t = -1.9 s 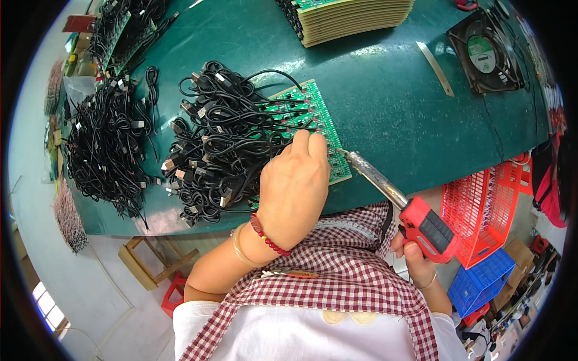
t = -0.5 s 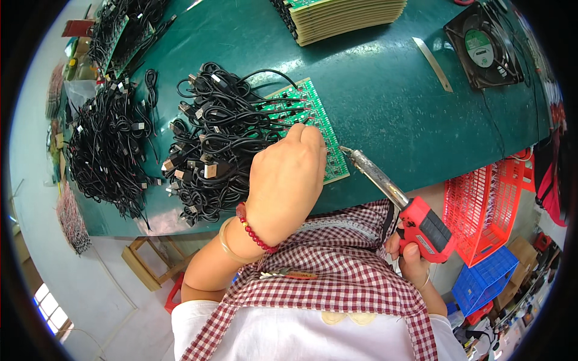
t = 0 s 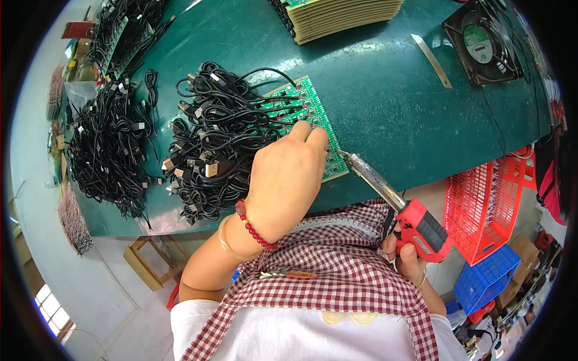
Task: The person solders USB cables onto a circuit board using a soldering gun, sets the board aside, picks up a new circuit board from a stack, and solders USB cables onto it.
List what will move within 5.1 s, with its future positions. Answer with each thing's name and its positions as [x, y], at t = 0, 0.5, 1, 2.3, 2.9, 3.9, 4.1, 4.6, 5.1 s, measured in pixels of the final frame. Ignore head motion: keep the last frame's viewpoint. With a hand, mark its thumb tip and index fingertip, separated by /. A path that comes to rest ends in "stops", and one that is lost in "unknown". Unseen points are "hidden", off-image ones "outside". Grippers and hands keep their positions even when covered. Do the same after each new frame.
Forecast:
red soldering gun: [412, 218] [406, 221] [414, 220] [449, 197] [454, 199] [456, 204] [455, 200] [454, 202] [449, 197]
coiled black USB cable: [151, 88] [151, 88] [151, 88] [172, 72] [125, 117] [282, 228] [292, 234] [295, 222] [255, 196]
coiled black USB cable: [244, 168] [244, 169] [241, 170] [251, 157] [251, 157] hidden hidden hidden hidden
left hand: [319, 150]/[316, 149] [317, 153]/[317, 150] [317, 154]/[317, 150] [158, 107]/[166, 92] [143, 99]/[143, 97] [327, 197]/[329, 191] [333, 204]/[331, 198] [329, 185]/[331, 169] [324, 181]/[322, 166]
right hand: [405, 249]/[389, 245] [397, 251]/[384, 245] [405, 251]/[393, 224] [447, 228]/[430, 197] [449, 231]/[431, 201] [452, 235]/[430, 206] [448, 234]/[425, 203] [447, 235]/[424, 204] [443, 231]/[422, 201]

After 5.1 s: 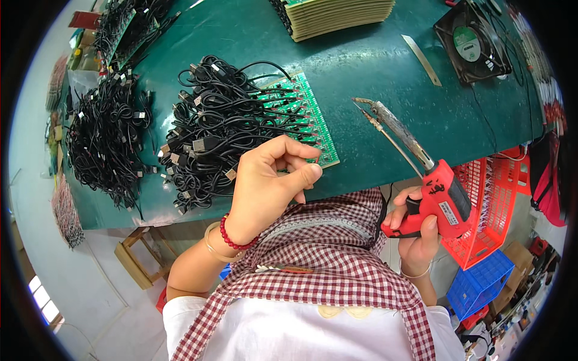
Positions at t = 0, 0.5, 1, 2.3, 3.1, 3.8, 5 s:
red soldering gun: [440, 188] [440, 187] [439, 186] [423, 204] [415, 208] [412, 210] [404, 218]
coiled black USB cable: [248, 180] [245, 177] [245, 177] [247, 169] [248, 168] [251, 165] [251, 163]
left hand: [316, 169]/[315, 155] [316, 167]/[314, 156] [316, 166]/[311, 158] [311, 152]/[316, 145] [310, 155]/[313, 136] [312, 153]/[314, 131] [317, 151]/[316, 147]
right hand: [435, 220]/[413, 193] [436, 217]/[411, 192] [435, 217]/[410, 191] [418, 234]/[405, 212] [411, 238]/[398, 216] [400, 242]/[391, 224] [392, 247]/[383, 242]

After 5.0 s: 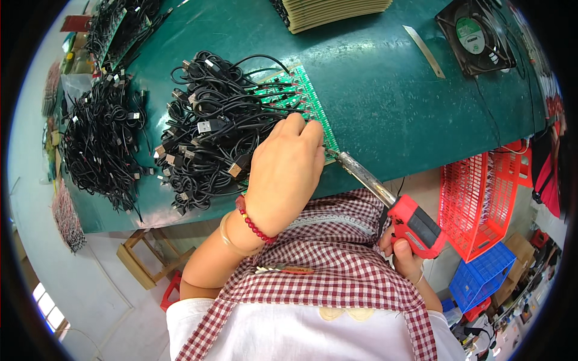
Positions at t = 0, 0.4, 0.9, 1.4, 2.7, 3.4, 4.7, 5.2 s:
red soldering gun: [406, 214] [416, 215] [427, 213] [456, 190] [458, 192] [410, 157] [440, 171] [439, 167]
coiled black USB cable: hidden hidden hidden hidden [131, 146] [191, 249] [233, 169] [230, 169]
left hand: [315, 148]/[314, 144] [317, 148]/[315, 145] [316, 156]/[314, 144] [292, 183]/[296, 171] [111, 117]/[126, 101] [181, 213]/[179, 199] [294, 148]/[303, 135] [295, 146]/[294, 136]
right hand: [394, 244]/[384, 238] [408, 246]/[395, 227] [415, 242]/[402, 220] [449, 220]/[431, 193] [451, 216]/[434, 189] [407, 183]/[382, 164] [436, 202]/[408, 177] [439, 197]/[411, 175]

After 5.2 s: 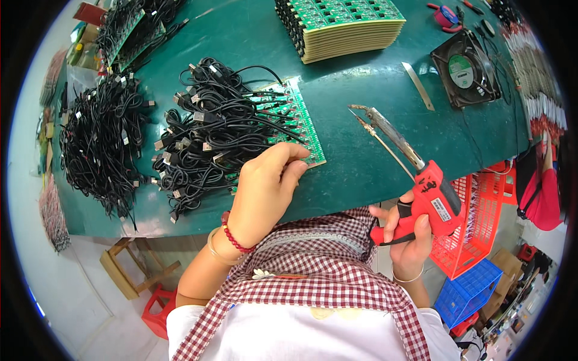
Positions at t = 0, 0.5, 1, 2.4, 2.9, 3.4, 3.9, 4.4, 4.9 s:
red soldering gun: [430, 188] [431, 192] [420, 205] [401, 215] [391, 223] [396, 226] [424, 213] [435, 214] [444, 206]
green circuit board with USB cables attached: [274, 132] [274, 132] [274, 132] [274, 132] [274, 132] [274, 132] [273, 132] [245, 176] [199, 196]
left hand: [301, 167]/[301, 158] [296, 163]/[311, 155] [303, 164]/[304, 158] [303, 161]/[301, 157] [304, 162]/[303, 159] [306, 161]/[305, 159] [290, 147]/[301, 116] [276, 237]/[280, 205] [209, 256]/[217, 232]
right hand: [429, 213]/[404, 196] [432, 217]/[407, 203] [421, 231]/[400, 213] [395, 244]/[381, 231] [384, 250]/[370, 246] [386, 254]/[378, 230] [413, 237]/[404, 215] [428, 234]/[419, 216] [434, 226]/[426, 208]

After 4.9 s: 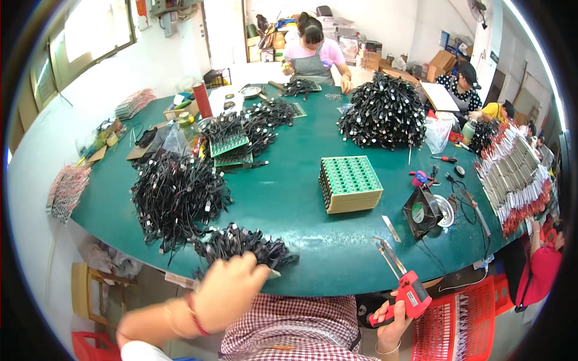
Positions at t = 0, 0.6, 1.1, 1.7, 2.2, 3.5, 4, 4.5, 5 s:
red soldering gun: [409, 288] [423, 280] [415, 268] [419, 272] [430, 268] [376, 265] [392, 251] [390, 251] [394, 248]
green circuit board with USB cables attached: [248, 262] [199, 77] [224, 133] [213, 129] [222, 127] stops
bare green circuit board: [350, 174] [350, 174] [350, 174] [350, 174] [350, 174] [329, 253] [336, 258] [332, 257] [331, 255]
handful of black USB cables: hidden hidden hidden hidden hidden [222, 200] [255, 204] stops
handful of black USB cables: hidden hidden hidden hidden hidden [164, 168] [159, 175] [226, 189] [227, 189]
left hand: [248, 290]/[264, 274] [190, 58]/[204, 49] [226, 137]/[234, 131] [214, 116]/[209, 106] [282, 123]/[283, 107] [230, 191]/[222, 190] [172, 175]/[151, 168] [257, 187]/[248, 187] [245, 213]/[232, 188]
right hand: [404, 301]/[397, 294] [415, 291]/[411, 285] [409, 280]/[400, 277] [410, 284]/[403, 276] [426, 279]/[414, 273] [372, 277]/[362, 266] [392, 259]/[389, 247] stops

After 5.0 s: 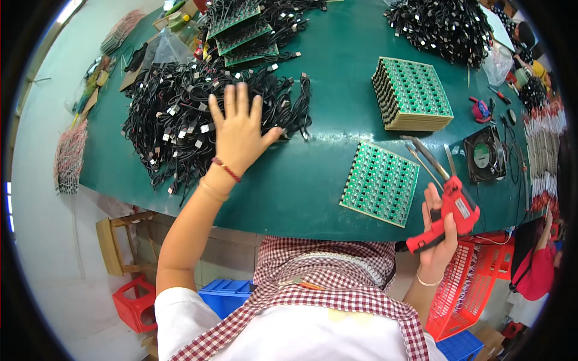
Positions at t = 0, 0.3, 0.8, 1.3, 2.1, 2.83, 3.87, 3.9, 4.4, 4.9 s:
red soldering gun: [454, 199] [447, 186] [447, 205] [441, 212] [447, 210] stops
bare green circuit board: [380, 184] [380, 184] [376, 202] [370, 193] [383, 195] stops
coiled black USB cable: hidden hidden [330, 99] [327, 96] [327, 175] [329, 165] stops
handful of black USB cables: [287, 108] [304, 101] [290, 105] stops
left hand: [276, 126]/[255, 95] [303, 125]/[296, 89] [349, 234]/[365, 198] [330, 70]/[322, 71] [351, 179]/[360, 171] [346, 162]/[353, 155] [346, 163]/[348, 162] stops
right hand: [452, 214]/[445, 193] [445, 203]/[441, 177] [446, 220]/[431, 210] [437, 225]/[433, 200] [446, 225]/[428, 214] stops

